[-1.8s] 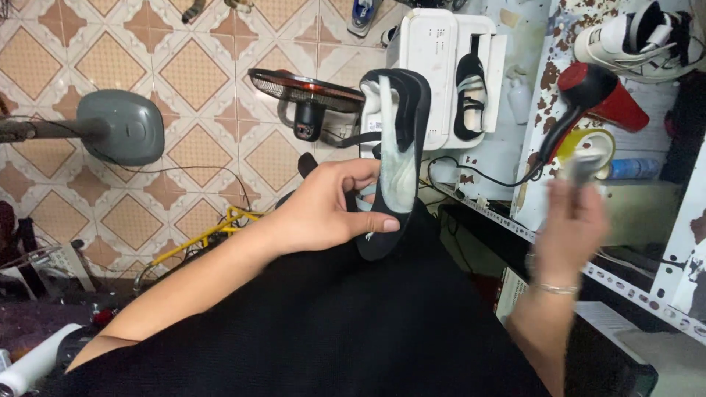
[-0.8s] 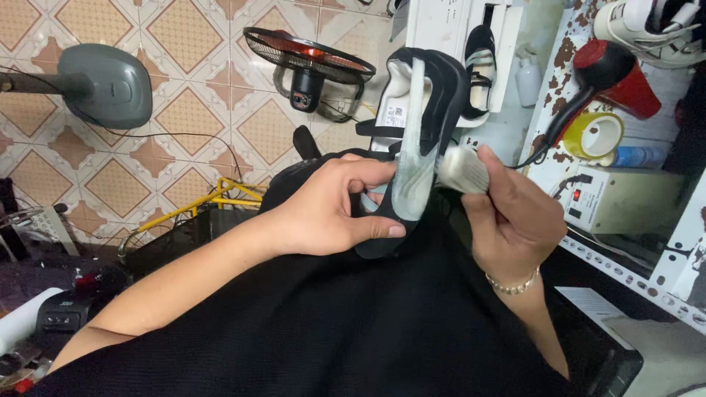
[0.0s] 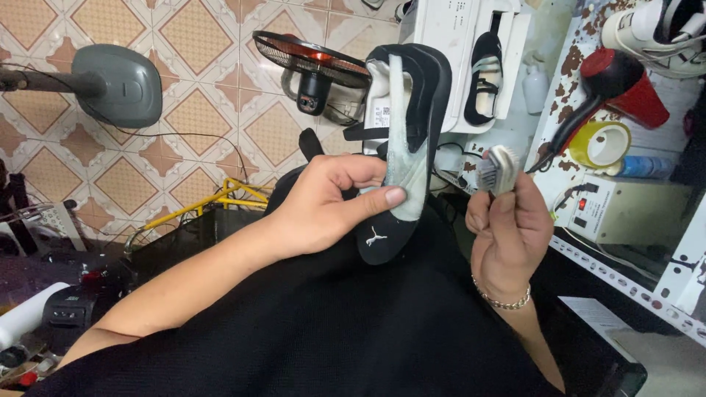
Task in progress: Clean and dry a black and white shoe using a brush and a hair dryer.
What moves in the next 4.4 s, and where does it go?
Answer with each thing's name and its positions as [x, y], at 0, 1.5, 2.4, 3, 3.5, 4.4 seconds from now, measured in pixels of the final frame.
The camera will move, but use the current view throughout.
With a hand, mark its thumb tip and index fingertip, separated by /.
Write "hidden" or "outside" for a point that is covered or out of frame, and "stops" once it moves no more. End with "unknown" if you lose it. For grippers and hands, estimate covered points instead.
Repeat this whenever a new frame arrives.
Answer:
black and white strapped shoe: [403, 152] [320, 85] [316, 110] [322, 120] [326, 136] [328, 132]
small cleaning brush: [499, 171] [430, 137] [386, 195] [354, 193] [419, 168] [394, 200]
left hand: [403, 208]/[402, 203] [365, 152]/[384, 135] [366, 193]/[381, 169] [361, 181]/[377, 173] [351, 196]/[374, 178] [363, 216]/[382, 189]
right hand: [507, 195]/[499, 159] [437, 161]/[458, 120] [388, 218]/[388, 182] [405, 193]/[407, 166] [434, 192]/[445, 152] [404, 213]/[401, 181]

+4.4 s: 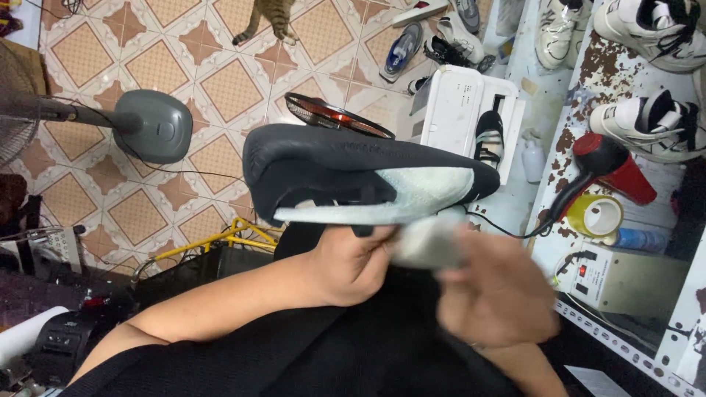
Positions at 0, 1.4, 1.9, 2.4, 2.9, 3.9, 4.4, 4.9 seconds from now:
black and white strapped shoe: [370, 176] [381, 177] [447, 198] [456, 219] [438, 224] [393, 228] [338, 221] [309, 224]
small cleaning brush: [428, 243] outside hidden hidden hidden hidden hidden hidden
round white cleaning block: hidden hidden hidden [571, 252] [496, 206] [418, 188] [339, 178] [302, 184]
left hand: [394, 254]/[415, 232] [364, 191]/[376, 190] [430, 242]/[447, 230] [451, 263]/[456, 252] [441, 270]/[452, 249] [399, 261]/[414, 217] [352, 248]/[354, 204] [326, 253]/[328, 209]
right hand: [434, 255]/[438, 227] outside outside [641, 263]/[598, 245] [514, 213]/[485, 184] [414, 196]/[409, 181] [337, 189]/[334, 179] [302, 201]/[303, 188]

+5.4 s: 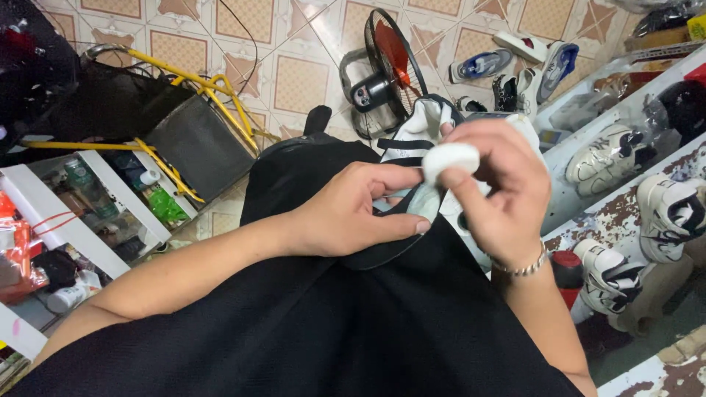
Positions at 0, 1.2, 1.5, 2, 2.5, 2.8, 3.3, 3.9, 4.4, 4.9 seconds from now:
round white cleaning block: [450, 161] [434, 174] [428, 181] [442, 171] [443, 174] [435, 186] [433, 193] [459, 180] [469, 182] [468, 185]
left hand: [424, 232]/[446, 203] [418, 244]/[438, 199] [416, 243]/[434, 203] [414, 244]/[429, 190] [411, 247]/[432, 192] [414, 250]/[438, 203] [414, 251]/[441, 205] [417, 255]/[445, 207] [415, 254]/[447, 201] [414, 248]/[445, 198]
right hand: [440, 172]/[445, 159] [437, 172]/[440, 156] [432, 175]/[435, 162] [442, 168]/[444, 156] [446, 172]/[449, 156] [437, 181]/[444, 161] [436, 187]/[443, 167] [444, 196]/[449, 178] [450, 197]/[460, 179] [446, 195]/[459, 180]

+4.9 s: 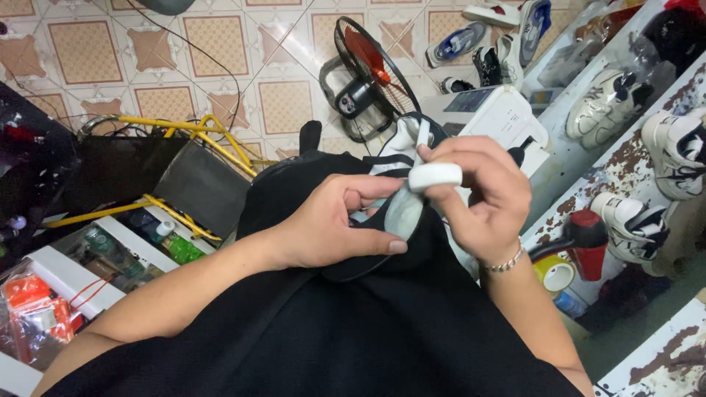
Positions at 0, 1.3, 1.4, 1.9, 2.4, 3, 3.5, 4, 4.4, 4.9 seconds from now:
black and white strapped shoe: [399, 196] [403, 198] [402, 193] [420, 186] [423, 196] [384, 191] [432, 195] [493, 196] [508, 207] [491, 187]
round white cleaning block: [435, 176] [435, 183] [419, 209] [537, 173] [551, 182] [548, 206] outside outside hidden hidden
left hand: [399, 248]/[420, 191] [400, 252]/[420, 193] [400, 252]/[421, 198] [406, 253]/[428, 193] [412, 257]/[431, 192] [383, 198]/[380, 195] [431, 172]/[425, 183] [478, 200]/[488, 185] [488, 251]/[495, 209] [474, 231]/[485, 189]
right hand: [417, 191]/[425, 173] [422, 191]/[430, 175] [419, 197]/[428, 181] [517, 180]/[504, 158] [571, 192]/[540, 176] [564, 219]/[552, 207] [698, 349]/outside [632, 287]/[643, 290] [534, 238]/[552, 255] [548, 254]/[558, 268]

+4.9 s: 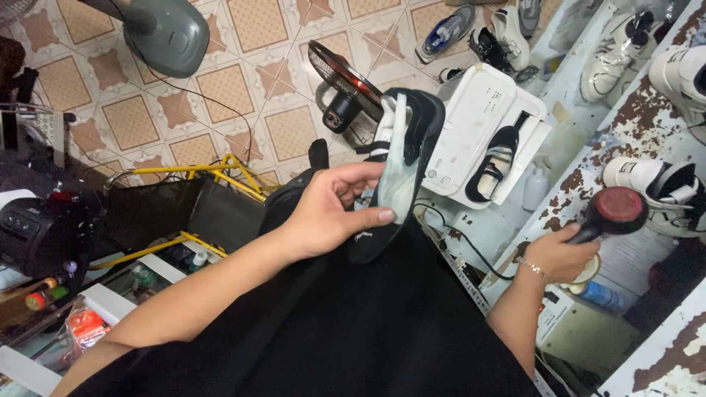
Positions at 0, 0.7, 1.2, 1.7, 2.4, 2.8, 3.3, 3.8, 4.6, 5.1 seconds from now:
black and white strapped shoe: [399, 171] [366, 157] [364, 154] [362, 150] [340, 119] [348, 117] [349, 119] [354, 124] [344, 136] [343, 129]
red and black hair dryer: [616, 213] [537, 272] [518, 264] [526, 267] [526, 260] [501, 251] [496, 251] [493, 246] [482, 242] [492, 244]
left hand: [389, 219]/[398, 174] [354, 170]/[370, 154] [354, 175]/[364, 159] [359, 226]/[351, 186] [321, 187]/[323, 150] [323, 164]/[319, 122] [324, 164]/[317, 114] [330, 164]/[324, 111] [309, 170]/[314, 129] [312, 166]/[311, 96]
right hand: [570, 228]/[586, 242] [481, 300]/[519, 270] [472, 296]/[504, 265] [476, 297]/[508, 266] [475, 297]/[489, 274] [453, 283]/[474, 263] [447, 282]/[478, 260] [446, 279]/[468, 262] [439, 276]/[455, 256] [446, 277]/[466, 256]

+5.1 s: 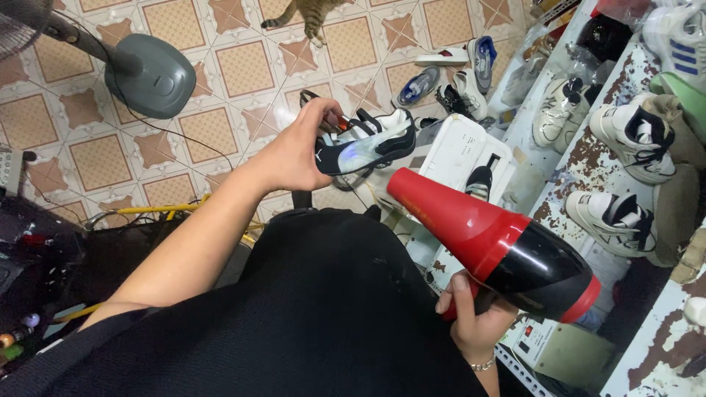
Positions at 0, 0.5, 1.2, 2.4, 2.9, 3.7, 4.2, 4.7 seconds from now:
black and white strapped shoe: [365, 143] [366, 140] [365, 131] [365, 130] [366, 131] [341, 143] stops
red and black hair dryer: [496, 245] [500, 249] [503, 253] [498, 256] [500, 257] [476, 238] [468, 228] [470, 233]
left hand: [333, 176]/[339, 113] [332, 174]/[338, 112] [335, 166]/[338, 106] [334, 169]/[342, 113] [336, 169]/[341, 113] [327, 175]/[320, 148] stops
right hand: [458, 277]/[475, 257] [458, 280]/[481, 257] [461, 284]/[485, 261] [457, 287]/[485, 266] [458, 290]/[498, 265] [450, 281]/[470, 265] [442, 268]/[449, 258] [441, 272]/[452, 259]

